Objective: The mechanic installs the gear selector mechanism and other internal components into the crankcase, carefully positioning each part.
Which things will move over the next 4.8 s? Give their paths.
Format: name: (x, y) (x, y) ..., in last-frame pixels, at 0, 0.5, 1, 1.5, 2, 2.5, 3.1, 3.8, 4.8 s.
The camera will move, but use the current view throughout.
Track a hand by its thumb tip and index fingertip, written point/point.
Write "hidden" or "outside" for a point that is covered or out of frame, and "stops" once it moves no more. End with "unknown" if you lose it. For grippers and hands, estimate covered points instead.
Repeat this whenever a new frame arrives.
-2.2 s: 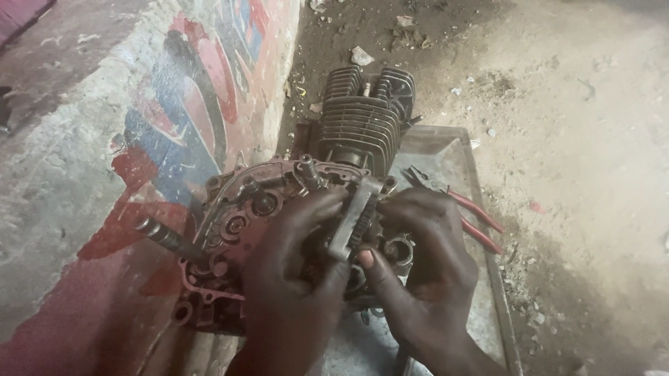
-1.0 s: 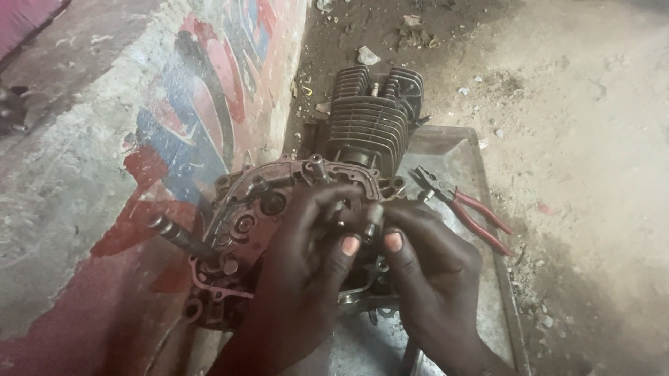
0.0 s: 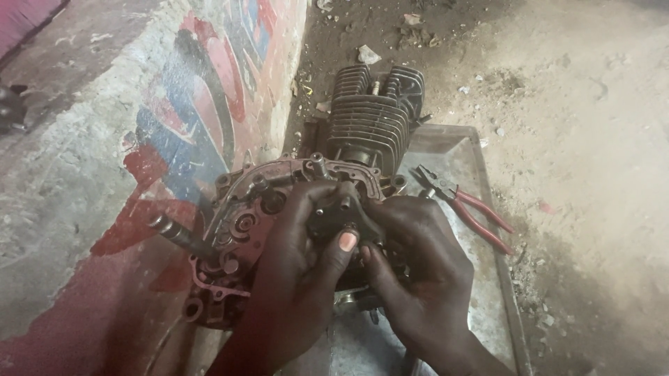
dark metal oil pump: (345, 221) (352, 223) (355, 223) (352, 223) (353, 223) (353, 221) (320, 207) (273, 195) (449, 180)
left hand: (356, 233)/(359, 198) (353, 235)/(354, 187) (354, 234)/(356, 185) (352, 232)/(355, 184) (355, 232)/(354, 185) (353, 229)/(356, 185) (325, 191)/(349, 215) (279, 196)/(278, 167) (341, 220)/(343, 186)
right hand: (363, 241)/(368, 210) (373, 241)/(377, 223) (367, 241)/(372, 210) (368, 243)/(373, 209) (370, 240)/(379, 213) (369, 239)/(373, 203) (374, 237)/(365, 206) (375, 242)/(358, 231) (478, 176)/(465, 168)

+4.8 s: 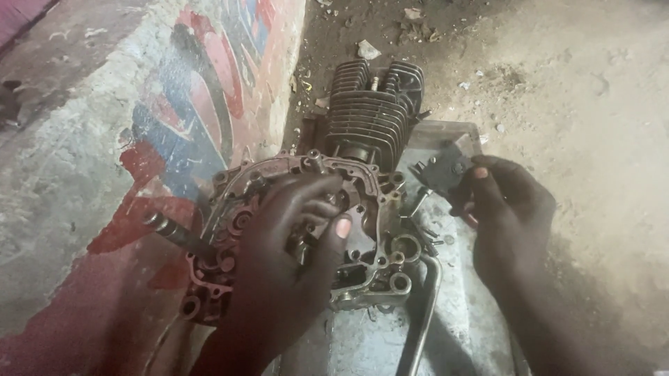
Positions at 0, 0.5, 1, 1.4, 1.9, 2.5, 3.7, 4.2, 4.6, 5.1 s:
dark metal oil pump: (448, 175) (435, 210) (436, 218) (440, 210) stops
Y-shaped socket wrench: (409, 217) (409, 217) (409, 217) (409, 217) (421, 199) (451, 165) (326, 209) (265, 206) (278, 212) (292, 216)
left hand: (339, 216)/(341, 181) (328, 225)/(341, 195) (328, 225)/(343, 200) (334, 225)/(350, 202) (338, 231)/(357, 209) (344, 239)/(360, 212) (318, 202)/(330, 210) (265, 166)/(308, 175) (288, 186)/(328, 191) (309, 193)/(338, 190)
right hand: (478, 171)/(465, 163) (448, 207)/(451, 204) (416, 230)/(417, 236) (416, 234)/(418, 243) (415, 214)/(420, 221) (475, 185)/(475, 193) (392, 231)/(401, 168) (381, 248)/(361, 216) (381, 245)/(358, 215) (386, 246)/(359, 218)

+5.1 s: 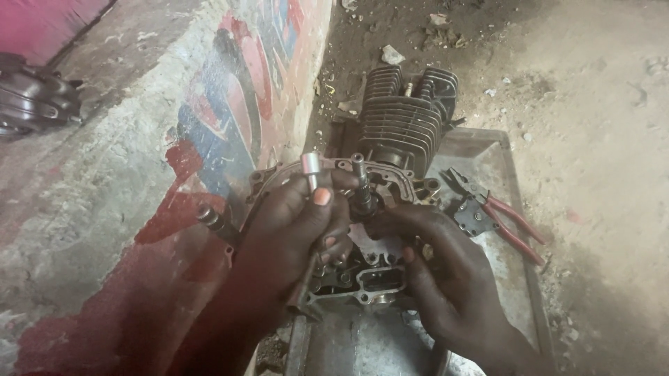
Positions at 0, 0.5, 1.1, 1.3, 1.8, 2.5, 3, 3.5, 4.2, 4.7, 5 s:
Y-shaped socket wrench: (317, 216) (328, 221) (346, 225) (354, 210) (364, 224) (348, 225) (350, 225) (357, 216) (367, 243) (361, 222) (344, 223)
left hand: (331, 194)/(360, 193) (339, 193)/(368, 183) (357, 221)/(330, 223) (359, 216)/(373, 242) (376, 256)/(405, 239) (328, 247)/(353, 255) (355, 238)/(352, 251) (345, 234)/(364, 239) (326, 230)/(345, 243) (335, 231)/(351, 226) (317, 221)/(328, 220)
right hand: (408, 250)/(380, 221) (407, 248)/(379, 222) (407, 249)/(382, 235) (409, 249)/(391, 226) (379, 274)/(400, 210) (390, 232)/(376, 194) (389, 227)/(383, 169) (421, 227)/(411, 170) (489, 249)/(381, 200) (410, 243)/(372, 218) (378, 250)/(357, 230)

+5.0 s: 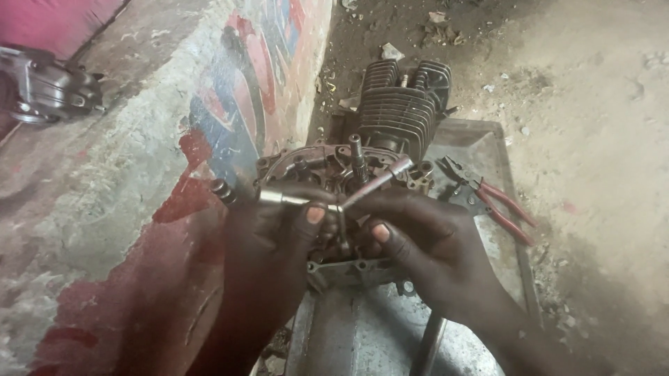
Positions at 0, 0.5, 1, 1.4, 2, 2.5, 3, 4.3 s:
Y-shaped socket wrench: (341, 208) (346, 217) (346, 216) (343, 229) (339, 226) (330, 225) (337, 230) (345, 233)
left hand: (316, 205)/(326, 205) (323, 216)/(339, 219) (341, 230)/(367, 235) (351, 240)/(333, 266) (335, 242)/(343, 268) (328, 240)/(355, 232) (358, 239)/(347, 246) (354, 244)/(354, 252)
right hand: (373, 230)/(353, 213) (395, 212)/(361, 212) (388, 213)/(360, 218) (406, 203)/(381, 172) (410, 209)/(385, 181) (394, 224)/(370, 194) (394, 230)/(368, 198) (414, 242)/(370, 206)

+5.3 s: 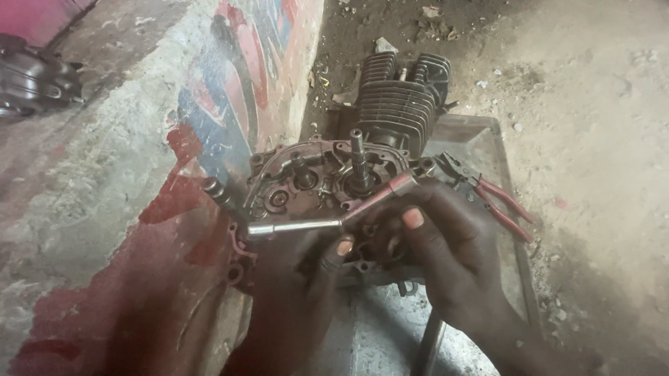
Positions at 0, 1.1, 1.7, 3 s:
Y-shaped socket wrench: (342, 222) (346, 234) (366, 227) (421, 210)
left hand: (337, 241)/(353, 252) (343, 244)/(330, 261) (352, 244)/(370, 250) (340, 258)/(353, 227)
right hand: (408, 212)/(380, 219) (359, 273)/(346, 219) (357, 238)/(340, 231) (413, 219)/(391, 202)

